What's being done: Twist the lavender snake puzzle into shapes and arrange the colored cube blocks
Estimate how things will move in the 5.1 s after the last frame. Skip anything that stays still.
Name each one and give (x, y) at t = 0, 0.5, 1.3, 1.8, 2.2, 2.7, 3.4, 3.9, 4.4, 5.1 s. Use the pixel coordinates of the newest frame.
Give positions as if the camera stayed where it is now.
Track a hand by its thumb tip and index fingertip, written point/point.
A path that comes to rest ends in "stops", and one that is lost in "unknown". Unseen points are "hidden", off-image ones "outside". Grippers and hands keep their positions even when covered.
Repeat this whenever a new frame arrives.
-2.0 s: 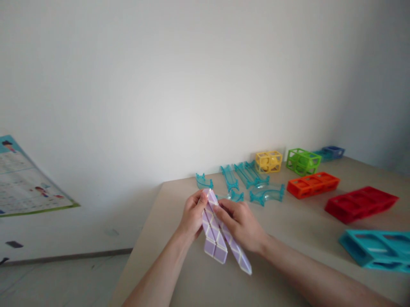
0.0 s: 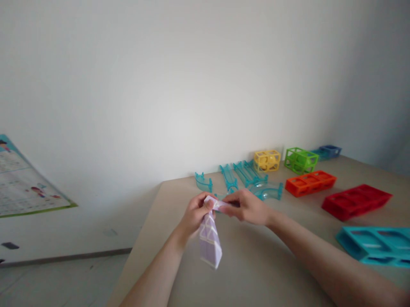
lavender snake puzzle: (211, 229) (221, 221) (216, 219) (209, 216) (205, 216) (211, 221) (220, 222) (220, 223) (219, 216) (212, 206)
left hand: (215, 200)/(217, 203) (209, 193)/(211, 195) (196, 190)/(203, 189) (200, 190)/(206, 191) (201, 190)/(208, 188) (208, 194)/(211, 196) (211, 198)/(212, 193) (212, 200)/(213, 195) (205, 195)/(204, 185) (205, 192)/(202, 182)
right hand: (219, 208)/(230, 218) (216, 204)/(220, 207) (215, 205)/(209, 206) (213, 206)/(220, 205) (215, 205)/(219, 203) (217, 200)/(221, 212) (216, 204)/(220, 210) (214, 206)/(224, 217) (215, 201)/(219, 210) (213, 205)/(213, 204)

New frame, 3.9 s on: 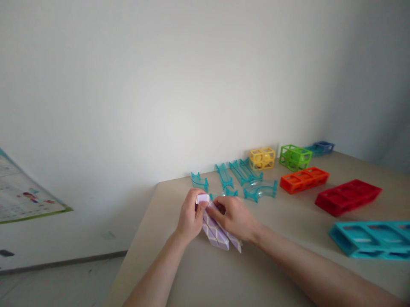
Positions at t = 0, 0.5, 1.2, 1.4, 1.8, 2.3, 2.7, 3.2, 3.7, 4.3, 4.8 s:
lavender snake puzzle: (215, 223) (213, 216) (206, 206) (207, 205) (208, 203) (202, 198) (219, 186) (217, 205) (210, 222) (203, 229) (202, 227)
left hand: (206, 200)/(207, 195) (199, 195)/(198, 185) (199, 192)/(196, 182) (197, 189)/(199, 185) (198, 191)/(209, 193) (182, 185)/(185, 186) (197, 188)/(204, 203) (216, 205)/(221, 205) (217, 205)/(217, 204) (210, 203)/(217, 205) (210, 200)/(216, 206)
right hand: (208, 206)/(218, 217) (209, 201)/(214, 210) (208, 205)/(208, 204) (208, 203)/(207, 205) (211, 198)/(209, 205) (213, 202)/(207, 189) (240, 168)/(239, 190) (228, 175)/(234, 199) (212, 194)/(219, 207) (216, 203)/(208, 203) (217, 200)/(211, 202)

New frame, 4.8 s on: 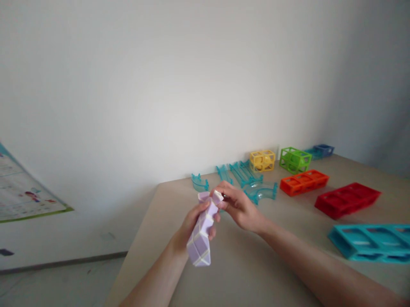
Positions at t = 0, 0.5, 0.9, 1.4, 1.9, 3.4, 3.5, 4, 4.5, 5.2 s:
lavender snake puzzle: (202, 229) (207, 217) (209, 218) (211, 221) (208, 221) (202, 202) (200, 201) (209, 191) (205, 195) (212, 194)
left hand: (210, 201)/(216, 207) (212, 201)/(214, 203) (214, 200)/(214, 202) (212, 198)/(211, 200) (211, 197)/(211, 200) (199, 195)/(199, 189) (193, 194)/(193, 188) (184, 187)/(195, 181) (191, 191)/(193, 182) (207, 203)/(200, 186)
right hand: (217, 201)/(211, 203) (217, 193)/(217, 203) (218, 196)/(220, 205) (217, 198)/(208, 194) (214, 199)/(209, 192) (216, 193)/(210, 192) (218, 190)/(211, 196) (214, 196)/(214, 190) (228, 186)/(215, 198) (221, 192)/(224, 190)

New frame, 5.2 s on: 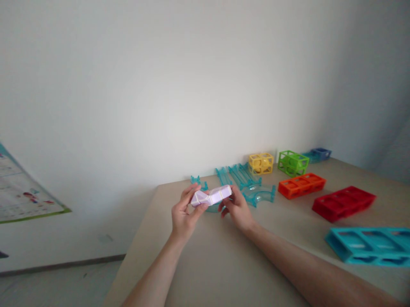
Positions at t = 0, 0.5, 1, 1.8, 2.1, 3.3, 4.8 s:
lavender snake puzzle: (211, 196) (227, 228) (237, 237) (241, 236) (243, 239) (246, 236) (243, 233)
left hand: (206, 205)/(200, 188) (215, 206)/(218, 216) (223, 215)/(226, 219) (230, 233)/(237, 217) (233, 250)/(238, 219) (232, 243)/(234, 218) (214, 213)/(205, 227)
right hand: (220, 195)/(223, 192) (248, 219)/(244, 226) (284, 231)/(270, 228) (261, 242)/(262, 228) (261, 240)/(259, 224) (268, 243)/(257, 230) unknown

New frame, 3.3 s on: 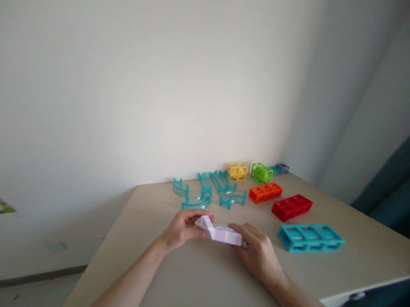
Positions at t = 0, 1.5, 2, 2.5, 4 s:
curved translucent teal track: (197, 204) (197, 204) (197, 204) (197, 204) (197, 188)
left hand: (207, 237)/(211, 215) (193, 212)/(183, 226) (189, 211)/(180, 224) (190, 206)/(189, 191) (176, 195)/(174, 179)

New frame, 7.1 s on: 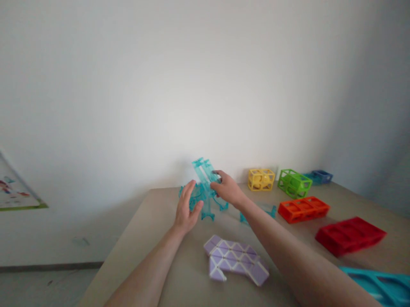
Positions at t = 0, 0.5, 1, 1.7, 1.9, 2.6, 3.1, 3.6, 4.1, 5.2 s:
lavender snake puzzle: (235, 258) (235, 258) (235, 258) (235, 258) (235, 258) (235, 258) (235, 258) (248, 273) (245, 272) (245, 257)
curved translucent teal track: (259, 213) (259, 213) (256, 215) (199, 179) (202, 180) (205, 186) stops
pair of straight teal tracks: (209, 177) (202, 189) (212, 189) stops
long turquoise frame block: (379, 287) (379, 287) (379, 287) (379, 287) (379, 287) (379, 287) (379, 287) outside (366, 254) (327, 240)
long red frame block: (350, 235) (350, 235) (350, 235) (350, 235) (350, 235) (350, 235) (350, 235) (350, 235) (339, 232) (311, 220)
left hand: (199, 201)/(194, 184) (187, 196)/(184, 185) (197, 198)/(190, 184) (198, 201)/(195, 190) (189, 194)/(190, 193) (200, 200)/(195, 187) (192, 204)/(191, 196) (235, 258)/(239, 250) (234, 254)/(235, 253) (236, 255)/(238, 238)
right hand: (213, 185)/(212, 174) (208, 192)/(205, 190) (252, 220)/(240, 201) (198, 170)/(198, 178) (205, 169)/(206, 177) (218, 182)/(215, 175) (234, 236)/(229, 234) outside/(371, 270) (342, 266)/(333, 235) (306, 246)/(300, 224)

